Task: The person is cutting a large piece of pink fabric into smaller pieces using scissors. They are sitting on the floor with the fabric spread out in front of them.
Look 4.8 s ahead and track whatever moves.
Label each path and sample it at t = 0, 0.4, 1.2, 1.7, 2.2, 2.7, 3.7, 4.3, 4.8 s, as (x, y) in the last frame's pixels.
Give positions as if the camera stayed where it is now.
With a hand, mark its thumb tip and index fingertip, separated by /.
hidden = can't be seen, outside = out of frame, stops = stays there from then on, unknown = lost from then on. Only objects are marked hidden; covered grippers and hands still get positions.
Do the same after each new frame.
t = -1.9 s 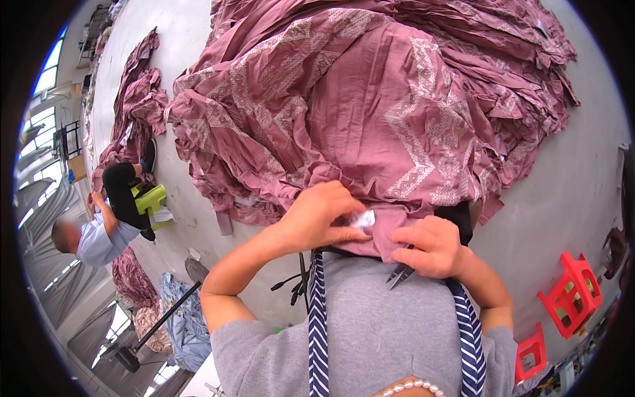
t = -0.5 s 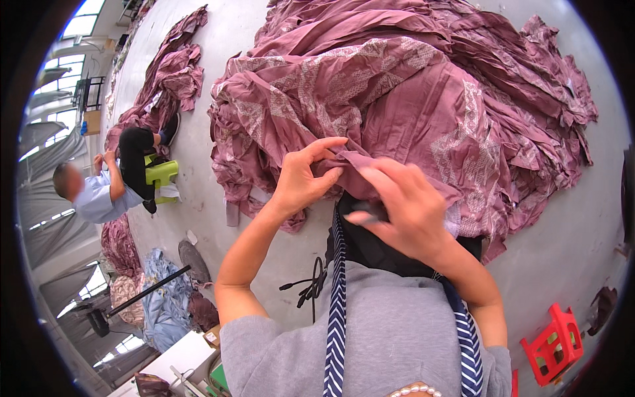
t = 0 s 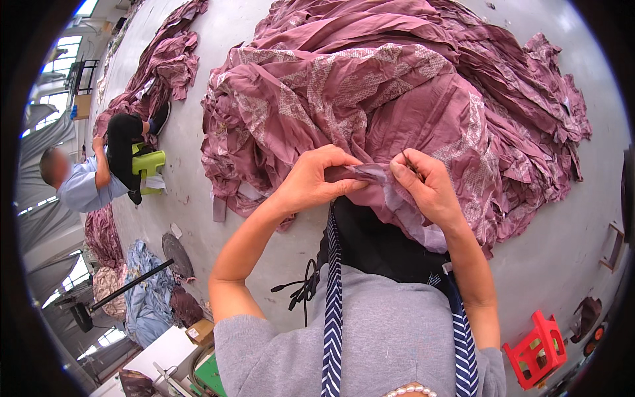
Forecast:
small black thread snips: (413, 169) (394, 162) (372, 171) (394, 182) (417, 167) (394, 184) (508, 192) (491, 229) (462, 230)
pink garment with white embroidery: (382, 124) (385, 115) (386, 115) (391, 119) (393, 121) (389, 120) (413, 141) (426, 140) (415, 136)
left hand: (359, 186)/(361, 167) (369, 184)/(370, 174) (367, 185)/(366, 171) (359, 175)/(361, 170) (373, 198)/(378, 183) (370, 184)/(375, 177) (383, 216)/(403, 183) (435, 196)/(428, 197) (428, 179)/(427, 185)
right hand: (392, 167)/(391, 174) (378, 166)/(377, 172) (378, 175)/(389, 162) (381, 188)/(388, 171) (397, 175)/(396, 179) (391, 193)/(404, 182) (493, 190)/(497, 184) (479, 215)/(483, 212) (454, 233)/(469, 218)

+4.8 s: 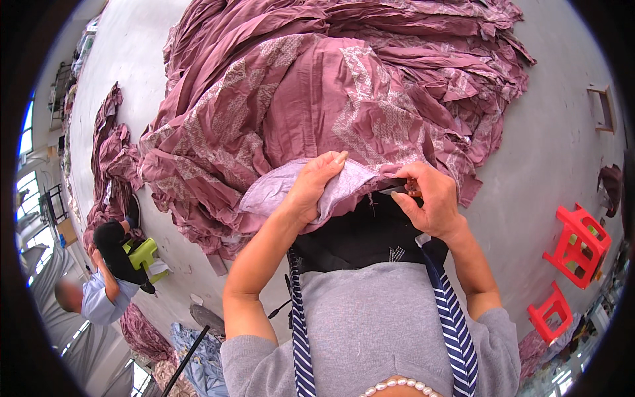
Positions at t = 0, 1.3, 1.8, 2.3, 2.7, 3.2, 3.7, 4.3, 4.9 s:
small black thread snips: (399, 189) (381, 184) (373, 187) (381, 186) (369, 187) (385, 193) (469, 172) (358, 235) (441, 169)
pink garment with white embroidery: (308, 124) (305, 123) (306, 124) (303, 126) (302, 125) (300, 126) (318, 136) (245, 165) (266, 163)
left hand: (343, 156)/(346, 161) (342, 156)/(350, 158) (345, 157)/(349, 158) (340, 159)/(349, 155) (341, 159)/(350, 155) (340, 157)/(346, 157) (292, 222)/(292, 214) (126, 209)/(120, 211) (400, 187)/(402, 170)
right hand: (392, 196)/(400, 173) (379, 194)/(388, 174) (371, 197)/(380, 178) (378, 198)/(388, 176) (368, 198)/(376, 178) (376, 206)/(382, 176) (451, 171)/(456, 159) (369, 225)/(362, 215) (427, 173)/(426, 170)

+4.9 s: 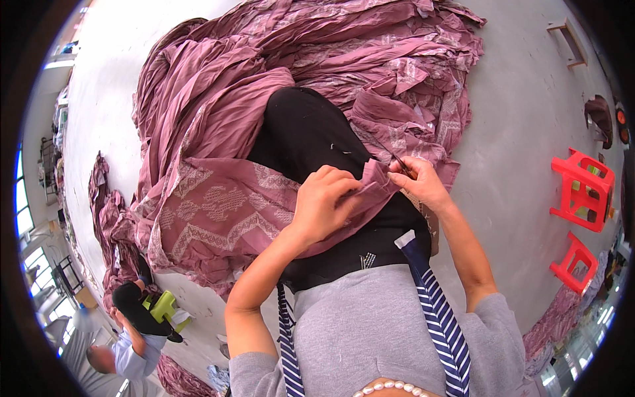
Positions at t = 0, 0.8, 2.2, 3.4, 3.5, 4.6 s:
small black thread snips: (403, 167) (382, 156) (378, 149) (356, 143) (359, 144) (357, 138)
pink garment with white embroidery: (233, 208) (223, 205) (225, 207) (221, 206) stops
left hand: (360, 198)/(357, 182) (293, 150)/(299, 151) (285, 154)/(288, 153) (295, 154)/(298, 155) (296, 155)/(298, 155) (249, 145)/(248, 145)
right hand: (389, 175)/(389, 172) (365, 162)/(373, 142) (359, 160)/(376, 138) (338, 139)/(347, 133) (339, 136)/(348, 132) (333, 150)/(338, 151)

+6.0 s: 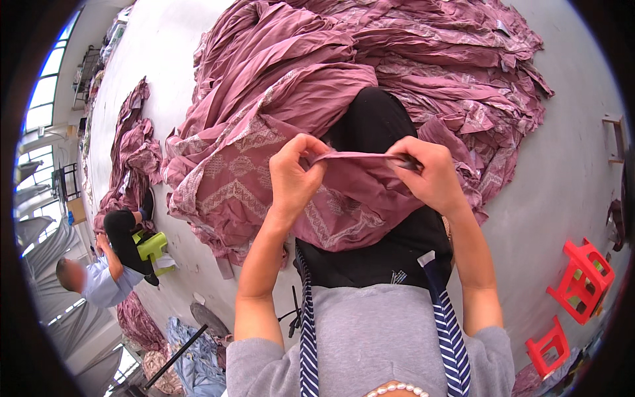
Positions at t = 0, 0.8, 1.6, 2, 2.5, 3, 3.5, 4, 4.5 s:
small black thread snips: (407, 162) (405, 171) (399, 147) (439, 152) (427, 151) (410, 166) (402, 168) (478, 159) hidden
pink garment with white embroidery: (260, 179) (263, 177) (261, 176) (264, 175) (267, 173) (270, 171) (266, 172) (268, 172) (254, 147)
left hand: (326, 158)/(324, 150) (347, 160)/(336, 157) (356, 165)/(343, 158) (353, 172)/(368, 166) (362, 164)/(377, 163) (364, 167)/(377, 165) (362, 165)/(376, 164) (373, 202)/(377, 163) (224, 151)/(222, 142)
right hand: (394, 170)/(389, 158) (387, 185)/(403, 162) (397, 160)/(405, 147) (413, 154)/(416, 163) (415, 150)/(429, 141) (399, 173)/(415, 160) (393, 173)/(411, 160) (461, 148)/(471, 140) (448, 136)/(451, 139)

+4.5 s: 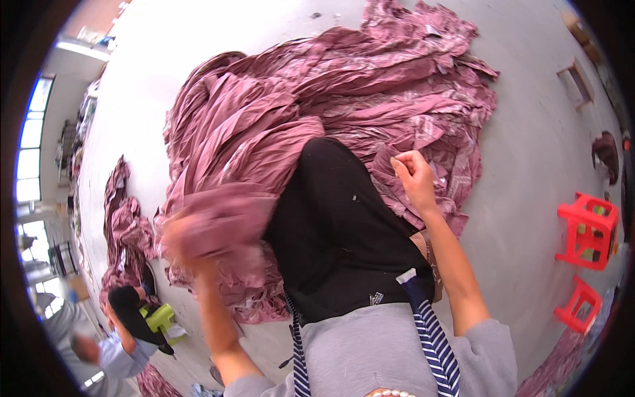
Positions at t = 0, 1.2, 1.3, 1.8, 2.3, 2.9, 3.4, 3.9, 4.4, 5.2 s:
small black thread snips: hidden (547, 190) (547, 170) (378, 79) (369, 149) (360, 201) (365, 205) (354, 202) (360, 186) (368, 235)
pink garment with white embroidery: (223, 218) (196, 258) stops
pink garment with white embroidery: (407, 159) (461, 187) (457, 177) (289, 219) (292, 218) (298, 205) (302, 206) (304, 205) (305, 210) (309, 217)
left hand: (202, 225)/(197, 219) (260, 213)/(260, 203) (337, 230)/(335, 210) (248, 240)/(258, 224) (252, 248)/(245, 239) (329, 226)/(322, 207) (328, 223)/(326, 220) (327, 229)/(324, 222) (326, 257)/(323, 248) (291, 234)/(283, 214)
right hand: (395, 160)/(400, 162) (535, 185)/(525, 169) (532, 168)/(520, 150) (357, 83)/(333, 79) (333, 217)/(342, 219) (339, 209)/(343, 215) (353, 211)/(361, 199) (355, 206)/(361, 195) (347, 196)/(346, 181) (364, 241)/(362, 232)

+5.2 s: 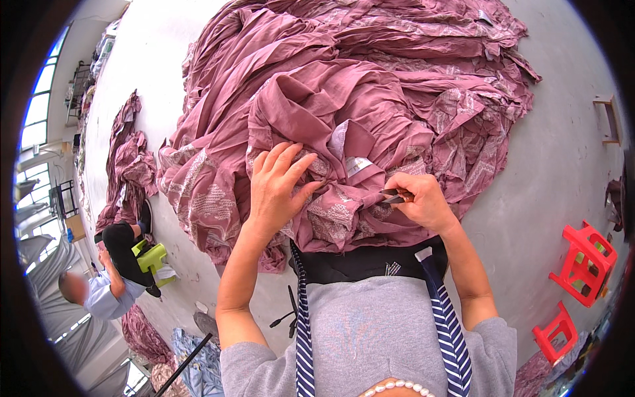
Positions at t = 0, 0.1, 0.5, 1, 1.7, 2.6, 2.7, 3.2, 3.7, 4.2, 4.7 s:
small black thread snips: (396, 197) (400, 195) (416, 193) (524, 171) (392, 199) (365, 162) (375, 179) (352, 199) (359, 155) (366, 104) (402, 64)
pink garment with white embroidery: (337, 164) (338, 165) (336, 160) (338, 165) (310, 164) (312, 151) (315, 150) (314, 163) (307, 163) (312, 166) (319, 159)
left hand: (314, 179)/(310, 155) (327, 183)/(325, 160) (363, 190)/(361, 186) (289, 164)/(290, 163) (208, 156)/(206, 155) (339, 193)/(323, 170) (324, 192)/(318, 176) (300, 206)/(305, 192) (286, 208)/(289, 200) (235, 163)/(240, 162) (259, 137)/(269, 154)
right hand: (390, 202)/(390, 192) (390, 203)/(391, 192) (394, 193)/(396, 187) (494, 157)/(495, 154) (393, 203)/(387, 189) (379, 156)/(366, 143) (384, 170)/(373, 159) (345, 199)/(335, 190) (364, 164)/(355, 139) (351, 116)/(353, 126) (385, 68)/(386, 76)

